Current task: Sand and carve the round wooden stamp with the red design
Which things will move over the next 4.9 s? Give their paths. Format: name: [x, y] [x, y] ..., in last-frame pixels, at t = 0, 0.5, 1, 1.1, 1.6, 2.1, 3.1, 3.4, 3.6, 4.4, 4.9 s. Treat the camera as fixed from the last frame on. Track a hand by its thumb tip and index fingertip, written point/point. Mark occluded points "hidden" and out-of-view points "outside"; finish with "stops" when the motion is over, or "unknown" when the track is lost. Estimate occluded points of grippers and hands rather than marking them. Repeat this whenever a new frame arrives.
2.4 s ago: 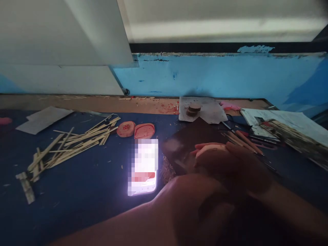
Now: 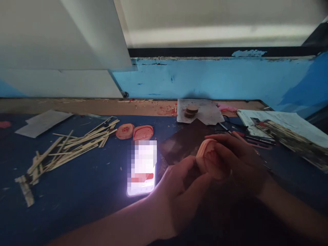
round wooden stamp with red design: [212, 159] [212, 162] [211, 158] [210, 154] [209, 151] [207, 155] [201, 153] [203, 155] [203, 157] [209, 152] [209, 154]
left hand: [215, 174]/[215, 176] [217, 181]/[218, 178] [219, 174]/[216, 169] [215, 170]/[212, 164] [201, 157]/[202, 170] [204, 159]/[211, 155] [209, 173]/[213, 166] [205, 166]/[204, 171] [201, 160]/[198, 167] [205, 159]/[200, 152] [207, 164]/[201, 157]
right hand: [214, 144]/[207, 140] [214, 144]/[205, 142] [215, 144]/[207, 138] [215, 142]/[207, 139] [213, 153]/[207, 142] [208, 165]/[204, 144] [211, 161]/[203, 153] [207, 165]/[199, 155] [204, 167]/[198, 157] [210, 158]/[208, 144] [212, 149]/[209, 134]

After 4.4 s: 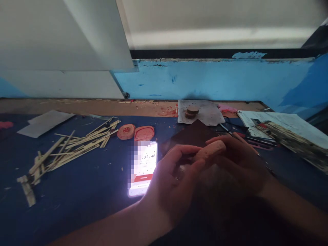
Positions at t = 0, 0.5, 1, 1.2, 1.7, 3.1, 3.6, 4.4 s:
round wooden stamp with red design: [211, 152] [211, 154] [212, 153] [208, 157] [209, 153] [207, 163] [207, 162] [206, 165]
left hand: [207, 159]/[202, 153] [209, 164]/[203, 158] [209, 200]/[204, 178] [208, 198]/[205, 172] [209, 200]/[204, 172] [210, 201]/[202, 173] stops
right hand: [212, 158]/[209, 145] [214, 149]/[210, 135] [205, 159]/[204, 138] [202, 162]/[201, 146] [204, 160]/[202, 144] [205, 161]/[199, 145] stops

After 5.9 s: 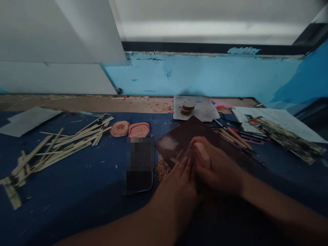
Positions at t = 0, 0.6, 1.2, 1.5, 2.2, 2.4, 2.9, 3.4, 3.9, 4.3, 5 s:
round wooden stamp with red design: [202, 156] [203, 155] [208, 145] [206, 146] [208, 144] [203, 155] [201, 158] [202, 153] [204, 149] [204, 150] [201, 155]

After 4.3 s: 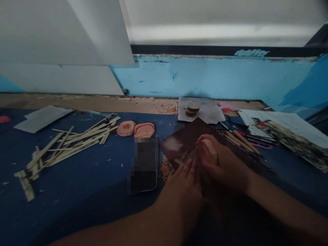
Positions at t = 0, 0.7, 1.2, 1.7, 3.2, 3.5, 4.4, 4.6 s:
round wooden stamp with red design: [208, 152] [205, 157] [207, 153] [207, 151] [207, 152] [214, 148] stops
right hand: [204, 155]/[198, 141] [203, 156]/[197, 142] [203, 156]/[198, 142] [204, 156]/[198, 141] [204, 157]/[197, 141] [209, 148]/[206, 134] [215, 146]/[207, 135] [205, 152]/[204, 136]

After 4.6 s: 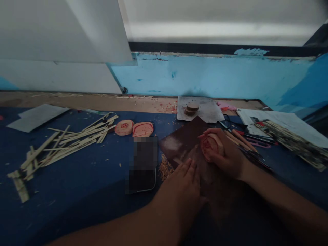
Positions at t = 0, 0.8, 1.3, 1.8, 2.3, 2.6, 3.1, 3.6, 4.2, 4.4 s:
round wooden stamp with red design: [212, 146] [209, 142] [209, 146] [205, 157] [205, 158] [209, 144] [208, 145] [206, 153] [208, 149] [205, 156]
right hand: [205, 152]/[204, 136] [203, 154]/[198, 138] [205, 155]/[199, 139] [203, 157]/[196, 140] stops

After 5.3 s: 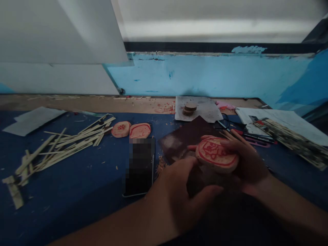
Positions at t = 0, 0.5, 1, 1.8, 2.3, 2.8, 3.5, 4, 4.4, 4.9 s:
round wooden stamp with red design: [216, 154] [212, 161] [213, 164] [214, 168] [213, 165] [210, 164] [211, 158] [207, 161] [208, 163] [208, 166]
left hand: [219, 188]/[208, 166] [214, 174]/[214, 165] [212, 171]/[216, 169] [203, 166]/[200, 187] [205, 174]/[202, 193] [209, 175]/[203, 180] [203, 167]/[207, 165] [203, 166]/[203, 172] [204, 166]/[201, 177] [203, 167]/[201, 178]
right hand: [219, 140]/[200, 140] [209, 152]/[200, 141] [209, 156]/[201, 142] [210, 174]/[206, 146] [212, 181]/[206, 146] [210, 173]/[205, 144] [212, 154]/[204, 145] [212, 154]/[200, 147] [211, 157]/[199, 152] [210, 157]/[200, 158]

